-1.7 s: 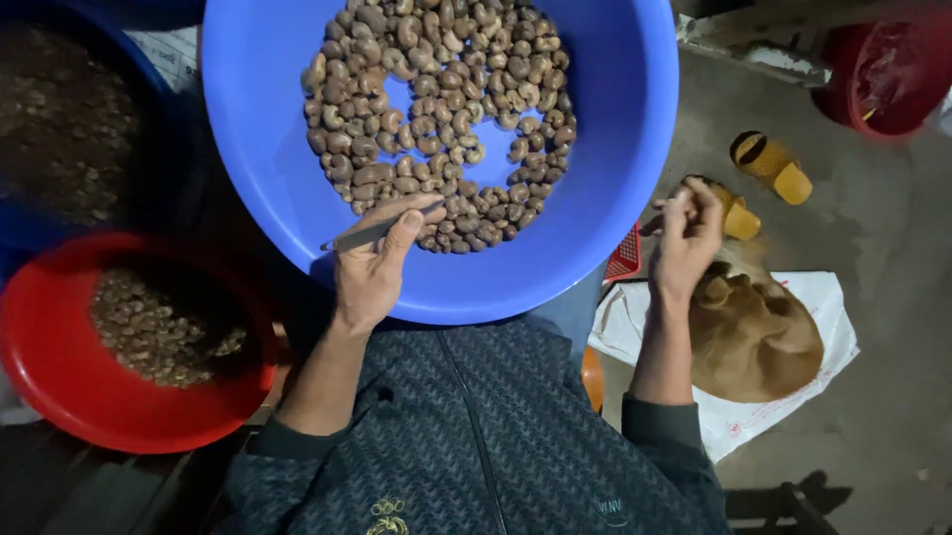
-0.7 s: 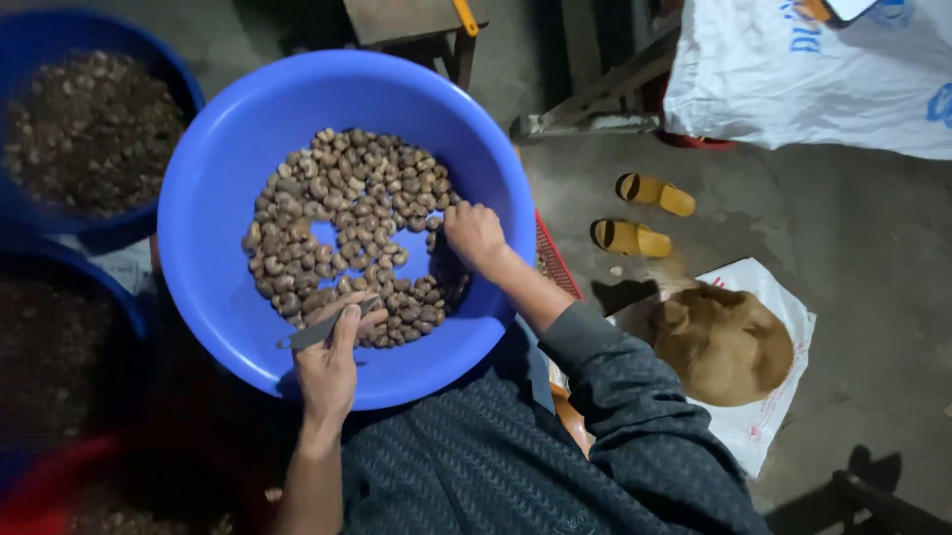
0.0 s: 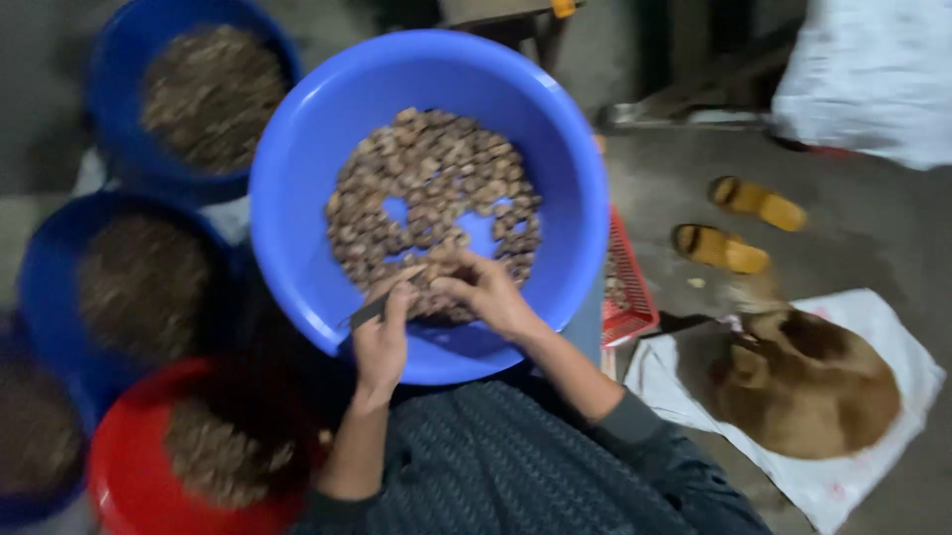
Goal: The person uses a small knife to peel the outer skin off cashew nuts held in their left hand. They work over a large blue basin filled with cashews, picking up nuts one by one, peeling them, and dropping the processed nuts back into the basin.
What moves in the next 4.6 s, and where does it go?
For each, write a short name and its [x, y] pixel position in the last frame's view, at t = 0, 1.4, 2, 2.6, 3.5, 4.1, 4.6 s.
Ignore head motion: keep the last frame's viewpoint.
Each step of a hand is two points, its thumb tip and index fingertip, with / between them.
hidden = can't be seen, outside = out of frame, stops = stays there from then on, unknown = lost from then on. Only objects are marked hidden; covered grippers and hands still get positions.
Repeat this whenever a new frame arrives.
right hand: [433, 287]/[433, 263] [434, 298]/[428, 258] stops

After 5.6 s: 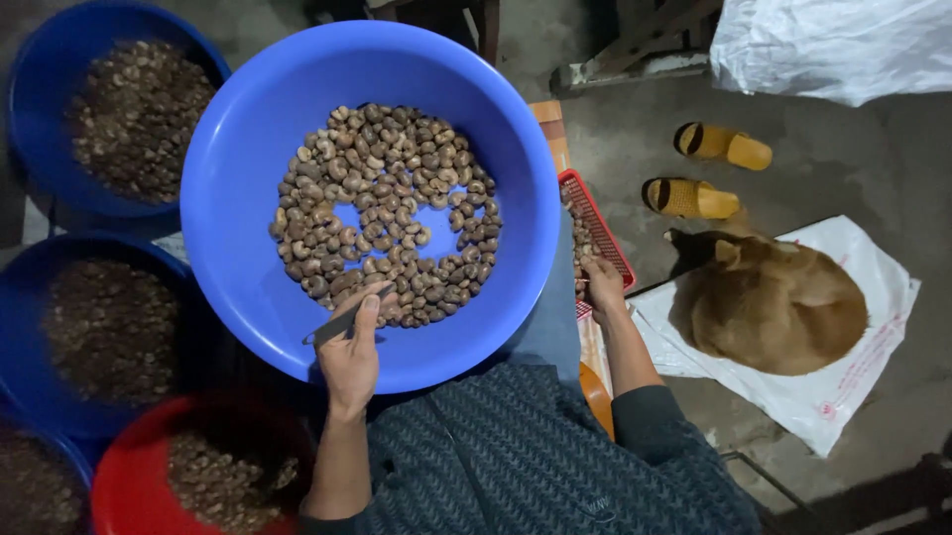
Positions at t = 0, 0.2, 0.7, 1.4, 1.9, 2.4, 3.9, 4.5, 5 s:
right hand: [581, 256]/[586, 256] [587, 249]/[592, 248] [562, 203]/[562, 184] [432, 295]/[426, 286] [420, 297]/[423, 282] [406, 275]/[401, 279] [390, 306]/[387, 270] stops

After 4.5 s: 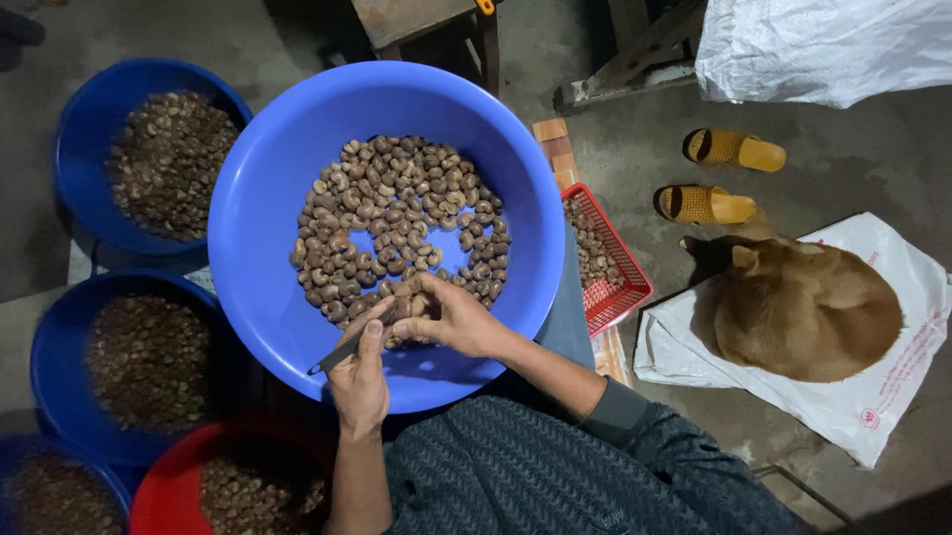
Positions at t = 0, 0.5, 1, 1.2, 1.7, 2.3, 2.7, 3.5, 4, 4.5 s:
brown cashew nut: [400, 311] [401, 306] [407, 304] [402, 304] [405, 301] [404, 305] [556, 215] hidden hidden hidden
left hand: [372, 327]/[382, 308] [376, 326]/[384, 308] [377, 322]/[388, 303] [376, 321]/[388, 302] [375, 324]/[386, 306] [371, 326]/[380, 305] [369, 321]/[380, 302] [353, 314]/[365, 293] [356, 318]/[373, 295] [367, 318]/[382, 299]
right hand: [400, 327]/[400, 295] [399, 325]/[400, 288] [405, 321]/[408, 292] [411, 317]/[400, 295] [413, 305]/[395, 289] [410, 307]/[393, 298] [558, 224]/[560, 210] [489, 227]/[483, 204] [434, 307]/[426, 285] [413, 306]/[407, 295]

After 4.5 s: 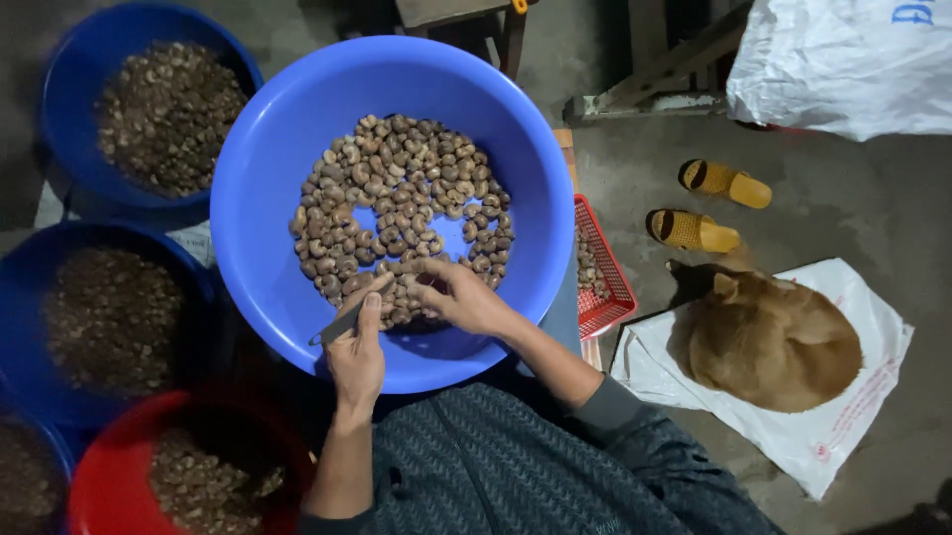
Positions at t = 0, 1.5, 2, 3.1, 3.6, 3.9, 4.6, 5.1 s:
brown cashew nut: [405, 279] [407, 290] [609, 234] hidden hidden hidden hidden hidden
right hand: [417, 290]/[410, 279] [412, 297]/[403, 272] [599, 233]/[610, 213] [414, 299]/[422, 303] [409, 302]/[416, 302] [403, 285]/[407, 277] [396, 296]/[388, 272] [401, 296]/[393, 271]

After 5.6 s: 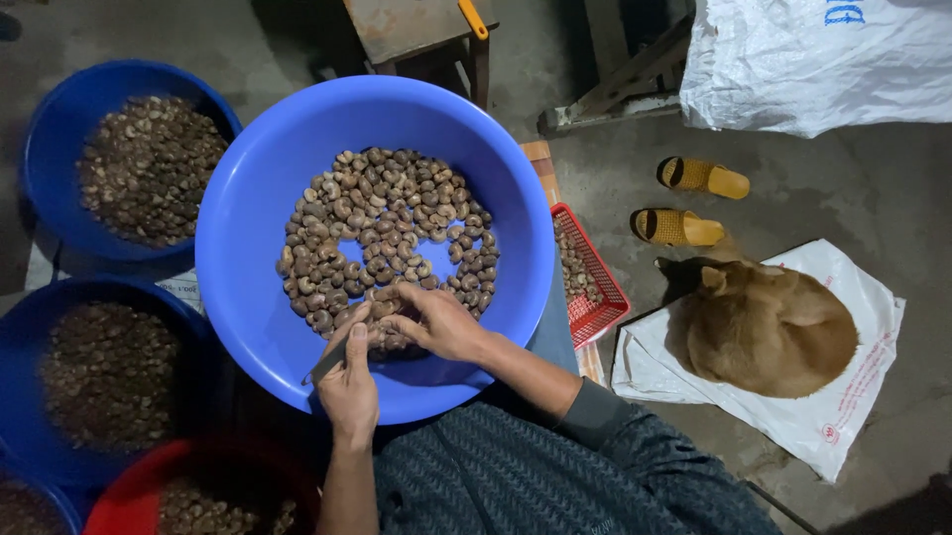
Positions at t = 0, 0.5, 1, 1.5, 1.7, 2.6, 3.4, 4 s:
small dark peeling knife: [330, 358] [335, 358] [340, 361] [346, 360] stops
left hand: [360, 331]/[364, 312] [358, 331]/[369, 311] [368, 334]/[375, 319] [375, 336]/[381, 322] [374, 337]/[384, 323] [366, 334]/[379, 314] [371, 337]/[377, 320] [380, 336]/[382, 318]
right hand: [390, 324]/[382, 298] [389, 323]/[384, 298] [385, 333]/[389, 311] [393, 327]/[388, 311] [393, 330]/[389, 309] [394, 328]/[399, 314] [399, 331]/[406, 314] [401, 331]/[395, 305]

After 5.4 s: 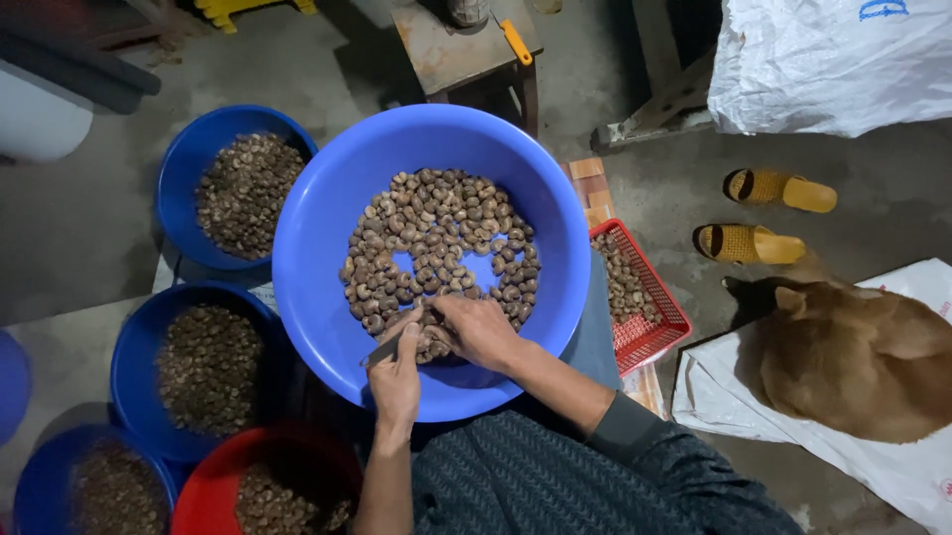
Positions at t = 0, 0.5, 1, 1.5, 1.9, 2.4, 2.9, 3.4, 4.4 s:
small dark peeling knife: [387, 348] [375, 353] [360, 366] [354, 352] [361, 348] [370, 343] [370, 348] stops
brown cashew nut: [430, 315] [424, 317] [416, 319] [621, 240] hidden hidden hidden hidden hidden
left hand: [409, 326]/[418, 311] [398, 328]/[410, 311] [391, 344]/[399, 327] [378, 326]/[396, 310] [387, 323]/[401, 308] [394, 320]/[413, 307] [394, 324]/[408, 309] [382, 328]/[394, 310] [397, 330]/[404, 318]
right hand: [432, 325]/[432, 308] [431, 322]/[426, 304] [419, 331]/[412, 322] [610, 243]/[620, 230] [622, 259]/[634, 242] [489, 251]/[478, 240] [474, 274]/[478, 258] [419, 309]/[419, 306] [412, 328]/[419, 312]

